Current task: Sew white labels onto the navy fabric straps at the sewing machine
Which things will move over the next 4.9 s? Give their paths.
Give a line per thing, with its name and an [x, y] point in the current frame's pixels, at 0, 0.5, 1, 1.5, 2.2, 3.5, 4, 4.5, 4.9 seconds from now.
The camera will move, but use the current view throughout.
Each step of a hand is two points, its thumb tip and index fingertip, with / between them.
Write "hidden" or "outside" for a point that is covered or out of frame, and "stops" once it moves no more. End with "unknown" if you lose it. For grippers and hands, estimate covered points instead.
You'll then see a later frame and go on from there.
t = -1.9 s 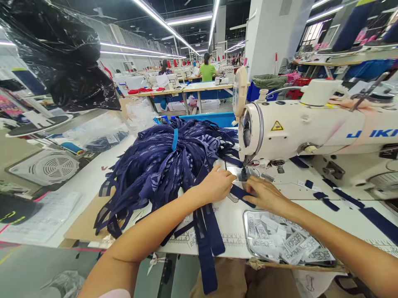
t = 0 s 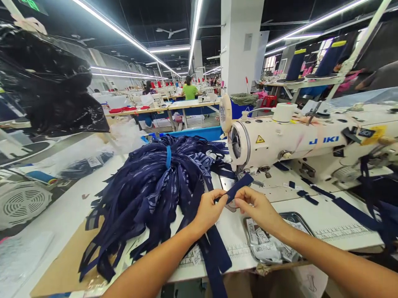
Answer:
navy fabric strap with white label: [235, 190] [254, 187] [211, 193] [206, 189] [209, 188] [268, 186] [259, 185] [222, 188] [219, 187]
left hand: [227, 196]/[232, 201] [230, 196]/[232, 198] [215, 196]/[219, 200] [214, 197]/[220, 196] [214, 198]/[220, 197] [229, 203]/[229, 198] [228, 200]/[227, 200] [218, 197]/[221, 201] [217, 196]/[221, 199]
right hand: [236, 201]/[237, 204] [284, 218]/[283, 223] [229, 206]/[229, 209] [218, 193]/[220, 193] [220, 194]/[221, 193] [341, 227]/[331, 226] outside [295, 199]/[292, 197] [279, 203]/[279, 206]

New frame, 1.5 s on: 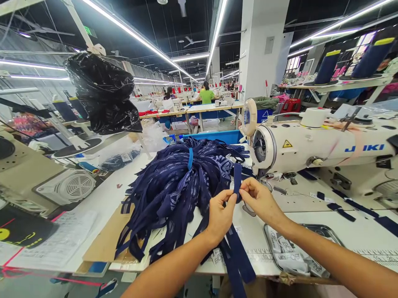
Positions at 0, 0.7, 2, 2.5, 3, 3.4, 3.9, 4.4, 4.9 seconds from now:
navy fabric strap with white label: [238, 182] [240, 182] [262, 188] [257, 186] [243, 185] [243, 185] [241, 185] stops
wooden-handled pick tool: hidden hidden hidden hidden [311, 203] [306, 209] [297, 217] [249, 199] [250, 200]
left hand: [237, 195]/[242, 195] [237, 196]/[242, 195] [251, 202]/[252, 198] [251, 199]/[248, 200] [240, 195]/[242, 200] stops
right hand: [241, 191]/[242, 192] [243, 192]/[244, 192] [386, 244]/[372, 241] outside [327, 205]/[322, 203] [306, 209]/[306, 213] [299, 222]/[288, 218] [262, 207]/[242, 192] [263, 208]/[243, 193]

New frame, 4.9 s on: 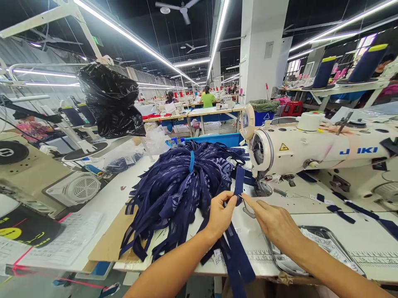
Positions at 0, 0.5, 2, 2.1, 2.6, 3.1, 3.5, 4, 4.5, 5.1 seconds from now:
navy fabric strap with white label: [239, 185] [240, 187] [243, 200] [244, 198] [241, 199] [239, 192] [274, 202] [266, 194] [263, 194] [262, 190]
wooden-handled pick tool: [249, 201] [248, 200] [249, 204] [259, 204] [294, 201] [327, 199] [352, 197] [365, 206] stops
left hand: [238, 197]/[242, 200] [239, 194]/[242, 202] [242, 201]/[241, 209] [241, 200]/[241, 207] [245, 202]/[242, 210] [234, 196]/[235, 200] [263, 200]/[261, 204] [262, 205]/[263, 196] [257, 206]/[260, 200] [259, 201]/[258, 191]
right hand: [262, 209]/[242, 195] [263, 208]/[241, 194] [248, 204]/[240, 195] [253, 198]/[246, 195] [250, 197]/[249, 207] unknown

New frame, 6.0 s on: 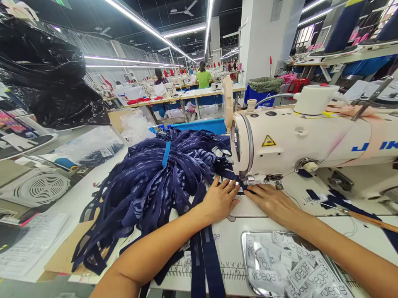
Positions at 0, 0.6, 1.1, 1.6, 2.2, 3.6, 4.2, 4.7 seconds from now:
navy fabric strap with white label: [243, 190] [243, 189] [240, 186] [229, 177] [228, 183] [234, 203] [236, 203] [221, 183]
left hand: [239, 201]/[240, 187] [238, 194]/[238, 182] [233, 185]/[230, 179] [216, 179]/[221, 175] [219, 189]/[218, 182] [216, 205]/[217, 209] [228, 209]/[228, 200] [214, 196]/[216, 200]
right hand: [261, 198]/[246, 194] [255, 195]/[246, 187] [257, 191]/[252, 186] [260, 192]/[254, 186] [259, 193]/[254, 186] [246, 207]/[249, 211] [245, 205]/[251, 213] [267, 190]/[271, 191]

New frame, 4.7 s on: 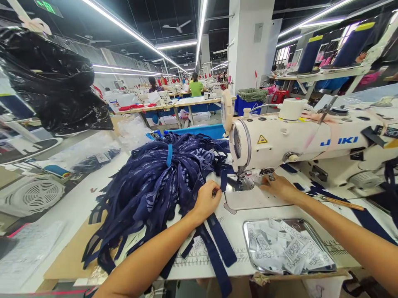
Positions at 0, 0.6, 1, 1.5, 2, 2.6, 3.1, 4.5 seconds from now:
navy fabric strap with white label: [223, 180] [218, 178] [213, 180] [216, 179] [219, 180] [235, 190] [252, 201] [212, 195]
metal thread snips: [260, 185] [235, 189] [244, 189] hidden hidden hidden [264, 189] [226, 192]
left hand: [218, 192]/[220, 195] [215, 189]/[215, 193] [214, 190]/[213, 196] [213, 191]/[215, 197] [217, 195]/[217, 198] [218, 201]/[221, 203] [233, 201]/[238, 202] [213, 192]/[213, 197]
right hand: [263, 185]/[266, 186] [238, 195]/[248, 201] [255, 196]/[258, 199] [219, 185]/[227, 194] [220, 187]/[229, 196] [242, 197]/[239, 201] [264, 190]/[268, 192] [229, 197]/[231, 204]

